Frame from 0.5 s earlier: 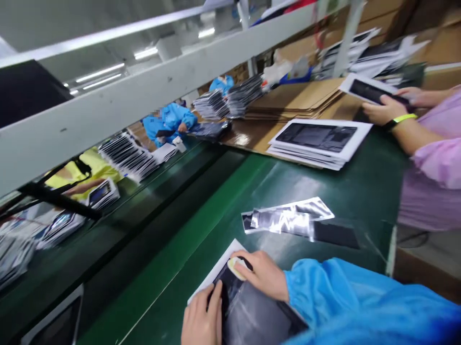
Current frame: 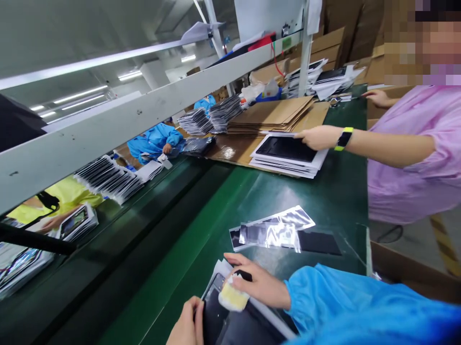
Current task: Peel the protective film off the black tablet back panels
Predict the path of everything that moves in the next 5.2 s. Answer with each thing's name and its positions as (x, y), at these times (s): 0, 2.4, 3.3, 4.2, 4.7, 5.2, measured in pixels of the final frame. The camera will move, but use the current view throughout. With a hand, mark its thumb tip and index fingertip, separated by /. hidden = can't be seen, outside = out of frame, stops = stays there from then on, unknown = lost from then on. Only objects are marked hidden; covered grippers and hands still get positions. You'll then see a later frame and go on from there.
yellow and white wiping pad: (233, 295) (395, 244) (323, 246) hidden hidden (222, 289)
black tablet back panel on white sheet: (240, 318) outside stops
small black film patch: hidden hidden (297, 234) (253, 269) (217, 309) (212, 315)
clear backing strip with black patches: (290, 238) (308, 238) (278, 236) (273, 234) stops
left hand: (198, 312)/(213, 293) (312, 257)/(300, 229) (299, 249)/(303, 241) (235, 274)/(237, 274) (200, 318)/(202, 324) (200, 317)/(203, 324)
right hand: (234, 282)/(225, 284) (406, 237)/(379, 224) (323, 234)/(309, 234) unknown

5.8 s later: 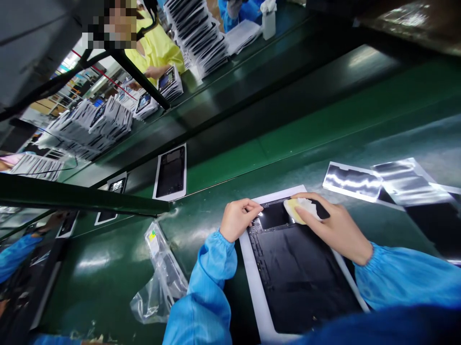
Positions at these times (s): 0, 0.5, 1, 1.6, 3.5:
left hand: (261, 208)/(260, 211) (262, 212)/(261, 209) (261, 213)/(261, 209) (261, 213)/(261, 209) (263, 229)/(281, 222)

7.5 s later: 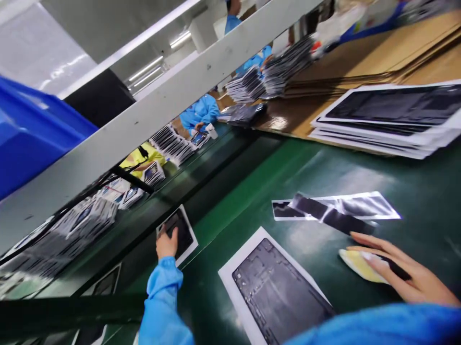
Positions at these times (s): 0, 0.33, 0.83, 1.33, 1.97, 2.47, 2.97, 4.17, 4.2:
yellow and white wiping pad: (362, 265) (383, 262) (374, 275) (425, 276) (332, 267) (325, 290) (303, 231) (266, 253) (266, 253)
black tablet back panel on white sheet: (177, 233) (188, 233) stops
small black film patch: hidden hidden (340, 225) (321, 235) (292, 250) (290, 273) (251, 256) (255, 266) (255, 266)
clear backing strip with black patches: (331, 216) (329, 218) (308, 209) stops
left hand: (176, 223)/(173, 219) (310, 233)/(311, 215) (346, 237)/(335, 213) unknown
right hand: (369, 261)/(349, 240) (387, 255)/(362, 247) (367, 264)/(351, 262) (416, 263)/(390, 260) (331, 253)/(313, 246) (331, 281)/(305, 281) (305, 223)/(295, 226) (266, 253)/(260, 245) (266, 253)/(260, 245)

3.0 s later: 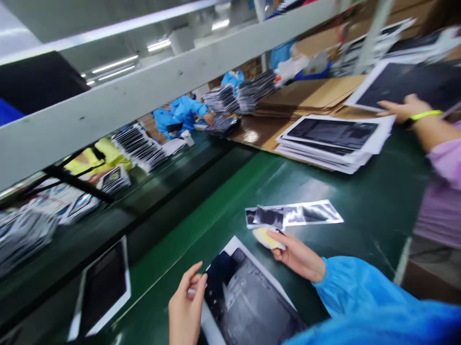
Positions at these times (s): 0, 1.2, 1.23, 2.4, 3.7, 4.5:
yellow and white wiping pad: (268, 239) (235, 264) stops
small black film patch: (220, 269) (224, 280) stops
left hand: (205, 276)/(203, 266) (213, 283)/(218, 278) (213, 283)/(218, 278) (218, 286)/(218, 278) (217, 286)/(217, 277) (216, 300)/(218, 285)
right hand: (270, 231)/(262, 234) (235, 264)/(230, 256) (235, 264)/(229, 256) (235, 269)/(227, 261) stops

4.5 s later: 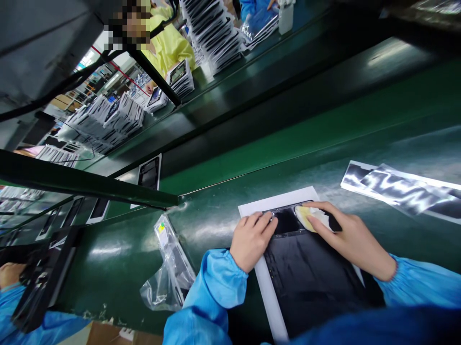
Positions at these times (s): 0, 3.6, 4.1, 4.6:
left hand: (268, 227)/(273, 217) (323, 117)/(320, 97) unknown

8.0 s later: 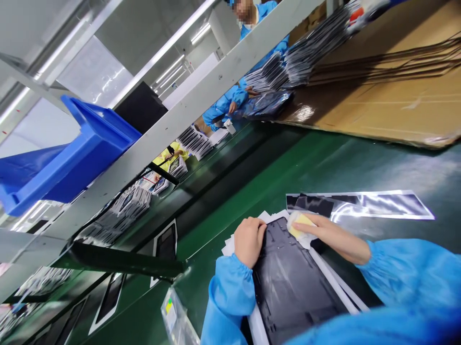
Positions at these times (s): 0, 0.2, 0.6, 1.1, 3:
yellow and white wiping pad: (301, 227) (288, 224) (356, 240) (330, 231) (318, 222)
stack of tablet back panels with white sheets: (297, 280) (286, 283) (299, 287) stops
small black film patch: hidden hidden (324, 206) (321, 201) (257, 240)
clear backing strip with black patches: (328, 208) (328, 208) (345, 211) (344, 209) hidden
left hand: (262, 224)/(265, 226) (252, 228)/(254, 229) (314, 214)/(312, 201) (327, 209)/(316, 200) (240, 238)/(243, 232)
right hand: (291, 224)/(284, 223) (285, 224)/(280, 221) (347, 241)/(342, 235) (324, 235)/(320, 232) (317, 224)/(319, 225)

